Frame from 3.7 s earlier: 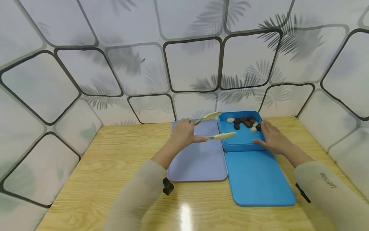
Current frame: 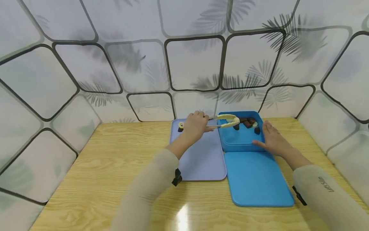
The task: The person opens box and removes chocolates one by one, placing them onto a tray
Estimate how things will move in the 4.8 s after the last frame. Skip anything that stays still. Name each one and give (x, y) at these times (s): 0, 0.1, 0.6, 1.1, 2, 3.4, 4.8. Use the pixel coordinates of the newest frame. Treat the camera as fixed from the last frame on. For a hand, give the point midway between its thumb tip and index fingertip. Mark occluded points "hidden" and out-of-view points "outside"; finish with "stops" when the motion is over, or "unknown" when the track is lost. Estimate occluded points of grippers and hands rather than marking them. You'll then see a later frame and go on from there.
metal tongs with cream tips: (214, 123) (210, 122) (188, 127) (175, 137) (170, 145) (223, 124) (231, 128)
round white chocolate: (236, 120) (232, 119) (212, 122) (199, 131) (193, 140) stops
left hand: (209, 125) (205, 125) (185, 131) (172, 141) (166, 148) (212, 128) (224, 128)

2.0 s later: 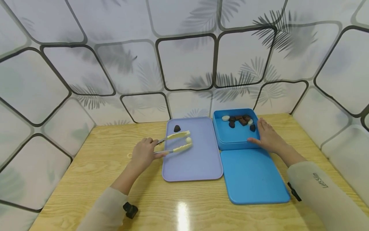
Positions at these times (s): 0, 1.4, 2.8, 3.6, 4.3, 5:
metal tongs with cream tips: (165, 146) (217, 123) (226, 126) (222, 124) (207, 127) (180, 142)
oval dark chocolate: (232, 125) (232, 125) (234, 124) (241, 121) (232, 120) (208, 133)
left hand: (162, 149) (207, 127) (220, 126) (216, 127) (199, 132) (175, 146)

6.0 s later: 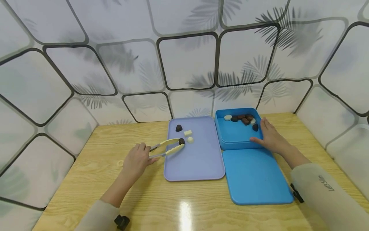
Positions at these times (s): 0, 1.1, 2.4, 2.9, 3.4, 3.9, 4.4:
metal tongs with cream tips: (157, 151) (163, 144) (210, 126) (226, 124) (235, 126) (239, 130) (239, 130)
left hand: (152, 155) (159, 148) (203, 131) (219, 127) (230, 130) (235, 135) (234, 133)

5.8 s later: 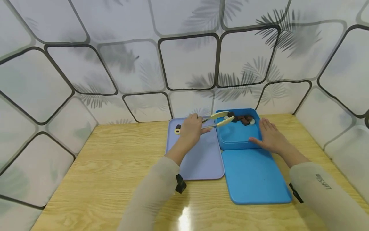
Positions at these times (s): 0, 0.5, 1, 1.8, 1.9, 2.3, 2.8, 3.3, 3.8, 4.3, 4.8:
metal tongs with cream tips: (209, 123) (197, 123) (186, 129) (170, 149) (169, 149) (168, 149) (171, 144) (181, 137) (202, 126) (213, 122) (222, 120)
rounded dark chocolate: (231, 115) (219, 114) (208, 120) (192, 143) (190, 145) stops
left hand: (205, 128) (194, 127) (182, 133) (166, 152) (165, 154) (164, 153) (168, 148) (177, 141) (196, 131) (209, 127) (218, 121)

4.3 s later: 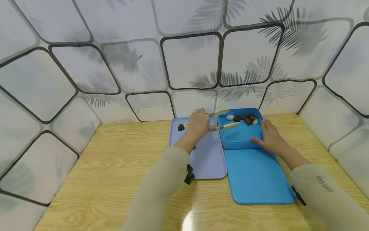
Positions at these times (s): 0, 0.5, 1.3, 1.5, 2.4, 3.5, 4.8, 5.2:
metal tongs with cream tips: (216, 121) (224, 120) (224, 121) (225, 119) (225, 120) (212, 124) (180, 143) (178, 145)
oval white chocolate: (230, 117) (230, 117) (230, 117) (230, 117) (232, 121) (233, 120) (202, 136) (200, 139)
left hand: (211, 126) (220, 121) (218, 121) (220, 120) (219, 120) (207, 129) (176, 148) (174, 149)

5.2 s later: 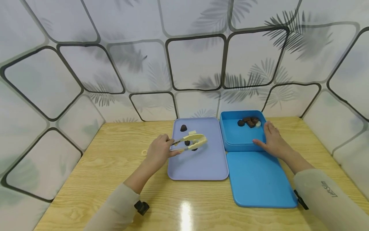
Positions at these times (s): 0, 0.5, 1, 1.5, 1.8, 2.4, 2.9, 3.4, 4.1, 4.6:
metal tongs with cream tips: (181, 145) (181, 143) (187, 137) (203, 131) (211, 127) (224, 123) (229, 123) (229, 126) (231, 125) (233, 124)
left hand: (176, 149) (178, 146) (184, 141) (198, 134) (206, 132) (220, 129) (224, 128) (226, 130) (224, 127) (226, 126)

